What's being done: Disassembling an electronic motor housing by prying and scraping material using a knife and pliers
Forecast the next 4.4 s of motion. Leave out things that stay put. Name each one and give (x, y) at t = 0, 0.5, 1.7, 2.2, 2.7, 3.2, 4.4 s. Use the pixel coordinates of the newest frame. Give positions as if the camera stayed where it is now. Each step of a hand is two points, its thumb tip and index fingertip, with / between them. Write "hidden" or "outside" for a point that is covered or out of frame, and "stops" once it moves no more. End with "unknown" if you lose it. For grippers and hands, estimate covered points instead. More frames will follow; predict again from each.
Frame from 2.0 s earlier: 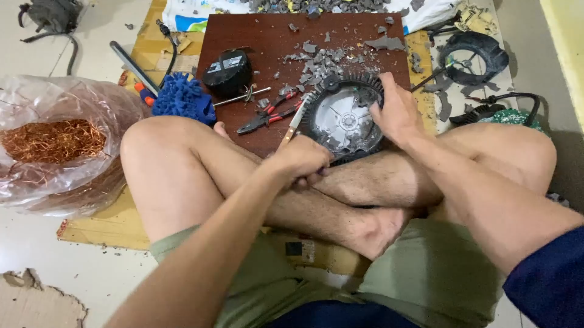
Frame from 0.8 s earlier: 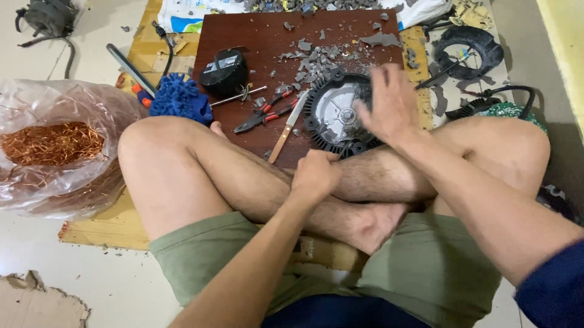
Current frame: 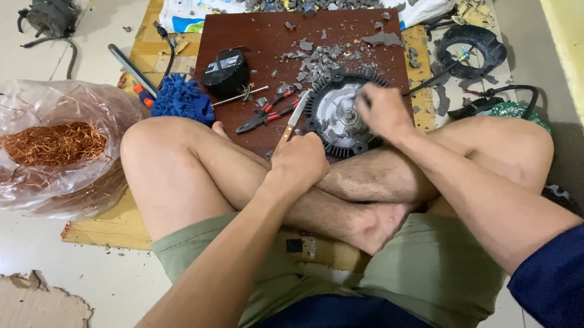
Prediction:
round black finned motor housing: (345, 113) (348, 115) (343, 120) (341, 120) (342, 115) (346, 116) (347, 101)
left hand: (315, 160)/(311, 158) (316, 144)/(308, 143) (315, 162)/(325, 165) (317, 156)/(324, 154) (338, 163)/(345, 159) (346, 157)/(351, 156) (307, 157)/(310, 159)
right hand: (357, 103)/(357, 101) (363, 111)/(379, 103) (357, 99)/(369, 86) (372, 101)/(375, 87) (373, 101)/(374, 85) (378, 88)/(379, 85) (378, 93)/(389, 76)

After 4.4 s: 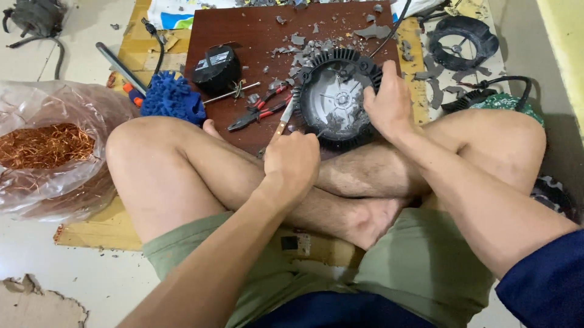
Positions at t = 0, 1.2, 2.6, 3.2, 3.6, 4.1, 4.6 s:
blue-handled screwdriver: hidden hidden (327, 144) (345, 150) (340, 148) stops
left hand: (300, 157)/(303, 158) (326, 142)/(328, 148) (324, 156)/(330, 144) (342, 156)/(346, 140) (332, 159)/(343, 147) (333, 166)/(333, 172) (340, 164)/(345, 154)
right hand: (371, 90)/(381, 72) (361, 93)/(367, 70) (372, 86)/(390, 63) (375, 85)/(389, 65) (376, 85)/(388, 70) (365, 88)/(373, 75) (365, 88)/(375, 77)

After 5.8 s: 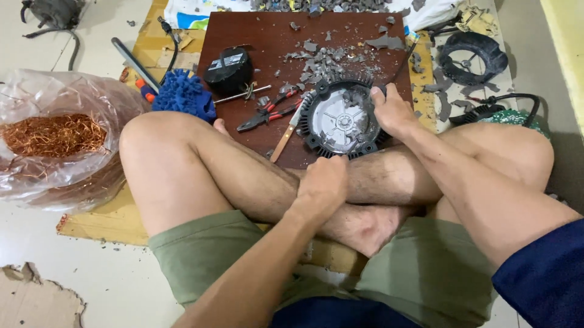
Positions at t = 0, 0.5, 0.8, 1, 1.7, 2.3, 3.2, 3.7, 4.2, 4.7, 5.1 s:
round black finned motor housing: (343, 118) (342, 116) (344, 118) (344, 118) (344, 118) (344, 118) (352, 104) (357, 101) (355, 99) stops
blue-handled screwdriver: hidden (341, 146) (337, 150) (335, 152) (289, 135) (287, 130) (314, 143) (327, 149) (325, 143) (329, 142) (334, 146)
left hand: (336, 173)/(342, 175) (331, 160)/(339, 154) (330, 161)/(334, 151) (335, 175)/(335, 160) (294, 124)/(290, 113) (291, 127)/(285, 116) (308, 150)/(305, 145) (320, 165)/(333, 154) (319, 154)/(329, 147) (324, 154)/(332, 147) (324, 155)/(336, 149)
right hand: (374, 89)/(383, 89) (377, 94)/(391, 97) (358, 129)/(353, 117) (365, 129)/(354, 122) (331, 139)/(324, 127) (325, 87)/(327, 86) (386, 101)/(396, 93) (388, 101)/(403, 91) (387, 99)/(399, 87) stops

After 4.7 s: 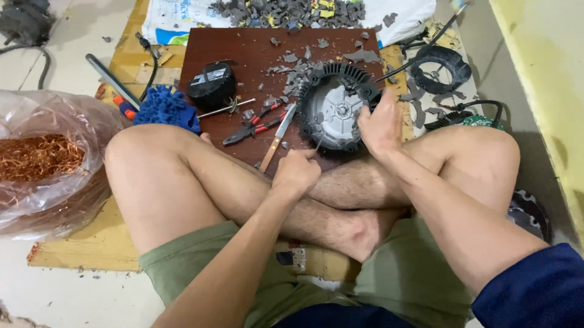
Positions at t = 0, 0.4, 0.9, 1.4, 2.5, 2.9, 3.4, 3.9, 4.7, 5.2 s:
blue-handled screwdriver: (316, 151) (321, 154) (320, 155) (325, 156) (315, 153) (314, 149) (312, 147) (306, 142) stops
left hand: (312, 163)/(319, 156) (311, 164)/(322, 158) (310, 163)/(320, 158) (314, 167)/(323, 161) (307, 161)/(315, 158) (315, 162)/(324, 156) (311, 162)/(314, 153) (302, 152)/(310, 144) (310, 155)/(316, 148) (309, 157)/(318, 152)
right hand: (364, 108)/(377, 95) (365, 107)/(378, 96) (364, 108)/(377, 96) (365, 110)/(377, 97) (361, 111)/(372, 95) (361, 111)/(372, 95) (360, 111)/(372, 96) (360, 111)/(376, 91) (352, 115)/(361, 94) (356, 116)/(366, 96)

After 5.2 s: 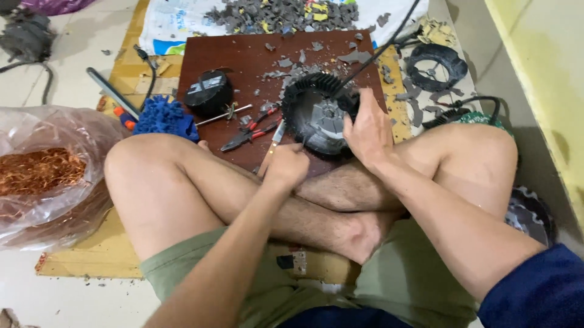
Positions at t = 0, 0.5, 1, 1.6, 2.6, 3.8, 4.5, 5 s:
blue-handled screwdriver: (302, 148) (301, 148) (308, 151) (312, 152) (327, 159) (322, 162) stops
left hand: (304, 159)/(313, 154) (298, 168)/(298, 154) (307, 162)/(311, 157) (308, 160)/(313, 156) (319, 169)/(329, 162) (321, 177)/(321, 163) (311, 174)/(319, 166) (315, 177)/(319, 172)

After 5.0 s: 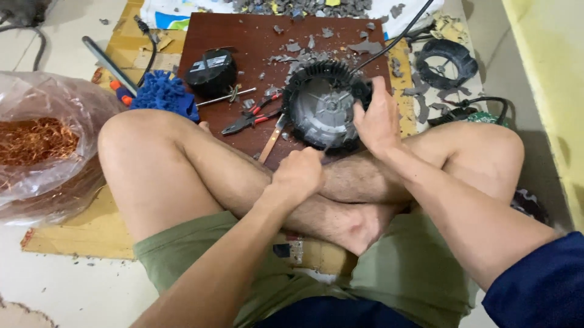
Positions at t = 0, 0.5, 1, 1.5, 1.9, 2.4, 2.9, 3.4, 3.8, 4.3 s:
round black finned motor housing: (326, 105) (326, 106) (325, 104) (326, 106) (325, 106) (326, 108) (328, 106) (331, 104) (357, 64) (374, 69)
blue-handled screwdriver: (323, 151) (324, 156) (337, 149) (321, 153) (314, 148) (309, 151) (308, 151) (304, 145) (290, 126) (304, 143)
left hand: (318, 168)/(323, 164) (319, 178)/(321, 183) (335, 169)/(337, 173) (303, 166)/(307, 168) (299, 165)/(302, 165) (298, 166)/(299, 169) (298, 170)/(300, 176) (289, 160)/(293, 167) (284, 146)/(286, 142) (298, 138)/(284, 143)
right hand: (357, 103)/(366, 87) (359, 104)/(368, 84) (356, 105)/(367, 86) (359, 105)/(369, 87) (357, 107)/(369, 88) (358, 105)/(368, 91) (360, 106)/(370, 90) (363, 104)/(377, 87) (380, 74)/(386, 48) (405, 82)/(426, 59)

